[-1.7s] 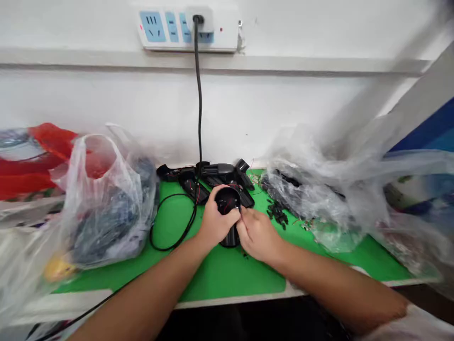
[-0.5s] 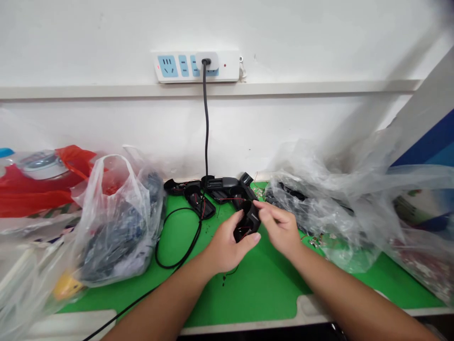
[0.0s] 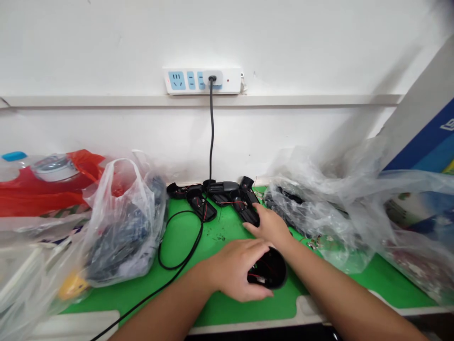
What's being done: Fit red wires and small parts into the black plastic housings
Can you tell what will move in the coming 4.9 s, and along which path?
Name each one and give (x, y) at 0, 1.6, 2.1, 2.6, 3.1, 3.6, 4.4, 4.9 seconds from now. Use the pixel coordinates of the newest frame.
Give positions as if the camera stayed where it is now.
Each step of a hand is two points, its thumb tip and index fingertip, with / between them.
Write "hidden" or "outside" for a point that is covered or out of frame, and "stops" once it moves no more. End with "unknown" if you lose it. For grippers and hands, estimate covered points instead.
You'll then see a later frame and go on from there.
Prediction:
black plastic housing with red wire: (246, 211) (245, 199) (242, 204) (241, 203) (238, 206) (242, 213) (236, 212) (239, 216)
right hand: (247, 225)/(252, 206) (258, 217)/(254, 208) (254, 230)/(258, 210) (257, 218)/(256, 205) (251, 241)/(246, 226) (265, 225)/(260, 218) (252, 255)/(245, 247) (273, 222)/(286, 228)

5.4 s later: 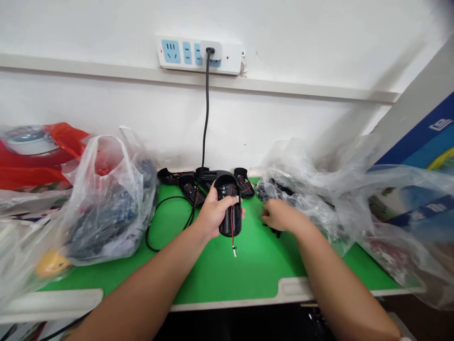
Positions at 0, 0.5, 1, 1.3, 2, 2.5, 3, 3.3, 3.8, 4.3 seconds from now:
black plastic housing with red wire: (229, 205) (227, 204) (231, 206) (231, 206) (235, 208) (235, 209) (233, 208) (232, 208) (234, 212) (238, 218)
small black plastic part: hidden (255, 201) (252, 195) (248, 200) (246, 202) (246, 203) (244, 203) hidden hidden hidden
left hand: (239, 198)/(229, 186) (238, 197)/(227, 185) (242, 198)/(230, 182) (241, 199)/(230, 183) (244, 204)/(235, 183) (244, 204)/(235, 183) (243, 204)/(234, 184) (241, 203)/(231, 183) (242, 207)/(234, 187) (249, 214)/(245, 198)
right hand: (265, 218)/(266, 221) (254, 202)/(256, 207) (255, 198)/(252, 192) (251, 202)/(249, 197) (249, 204)/(249, 202) (248, 205)/(248, 204) (245, 205)/(244, 207) (242, 209)/(238, 217) (243, 218)/(236, 209) (255, 199)/(248, 182)

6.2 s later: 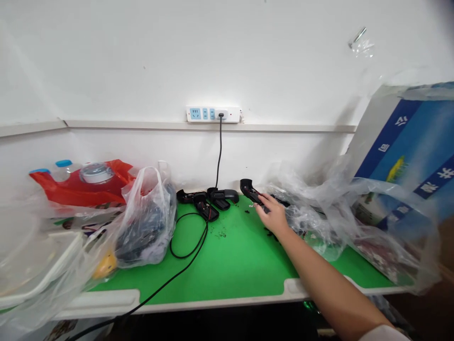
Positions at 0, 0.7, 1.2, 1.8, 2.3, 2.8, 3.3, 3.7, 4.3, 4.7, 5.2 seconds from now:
black plastic housing with red wire: (253, 194) (253, 188) (238, 192) (235, 193) (240, 195) (236, 193) (243, 199) (242, 204) (238, 205) (242, 208) (243, 207)
right hand: (258, 205)/(257, 197) (258, 210)/(257, 199) (251, 215)/(255, 196) (249, 214)/(245, 229) (245, 217)/(241, 223) (249, 214)/(250, 220) (250, 224)/(257, 231) (264, 205)/(264, 218) (255, 211)/(253, 207) (250, 210)/(250, 213) (259, 208)/(256, 205)

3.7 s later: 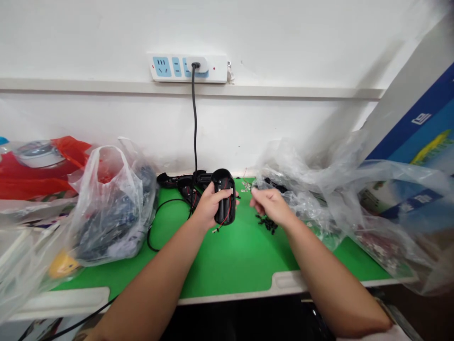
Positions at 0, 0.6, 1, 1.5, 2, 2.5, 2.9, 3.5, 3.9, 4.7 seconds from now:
black plastic housing with red wire: (224, 197) (220, 199) (225, 201) (225, 202) (229, 204) stops
left hand: (232, 191)/(228, 186) (228, 190)/(222, 184) (235, 193)/(226, 182) (235, 193)/(227, 189) (240, 197)/(232, 188) (239, 198)/(231, 183) (240, 198)/(230, 181) (241, 200)/(230, 182) (241, 201)/(235, 192) (241, 199)/(229, 181)
right hand: (253, 195)/(253, 209) (245, 199)/(243, 194) (239, 198)/(239, 200) (247, 199)/(244, 195) (245, 200)/(243, 195) (244, 201)/(243, 198) (246, 201)/(245, 199) (247, 203)/(246, 200) (249, 203)/(247, 201) (242, 202)/(241, 209)

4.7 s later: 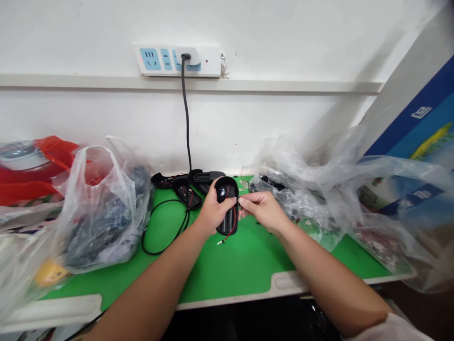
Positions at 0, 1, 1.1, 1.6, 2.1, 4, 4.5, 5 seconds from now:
black plastic housing with red wire: (208, 177) (208, 177) (208, 177) (208, 177) (208, 177) (201, 178) (223, 156) (243, 206)
right hand: (239, 202)/(238, 210) (239, 201)/(238, 200) (237, 200)/(237, 209) (237, 206)/(236, 218) (237, 208)/(231, 212) (213, 187)/(207, 167) (230, 161)/(230, 155) (249, 192)/(239, 199)

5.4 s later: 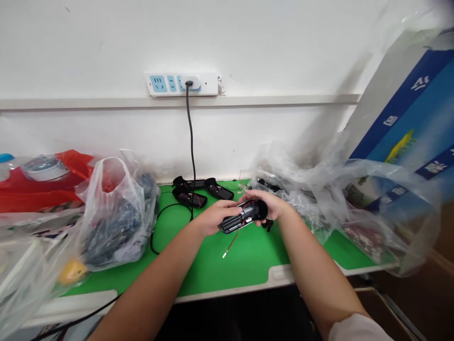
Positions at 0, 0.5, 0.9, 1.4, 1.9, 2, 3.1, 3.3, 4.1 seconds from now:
black plastic housing with red wire: (243, 216) (215, 196) (215, 197) (215, 198) (216, 210) (216, 210) (213, 208) stops
small black plastic part: hidden hidden hidden (234, 192) (231, 198) (230, 198) (226, 202) hidden hidden
left hand: (242, 209)/(245, 209) (218, 195)/(219, 188) (220, 196)/(219, 189) (220, 197)/(218, 191) (224, 200)/(222, 196) (225, 201)/(221, 196) (225, 203)/(218, 188) (224, 202)/(216, 187) (224, 204)/(219, 193)
right hand: (245, 192)/(239, 204) (254, 214)/(257, 216) (256, 216)/(257, 218) (237, 200)/(236, 195) (234, 199)/(232, 195) (233, 200)/(231, 196) (226, 205)/(226, 203) (223, 204)/(226, 215) (225, 204)/(219, 203)

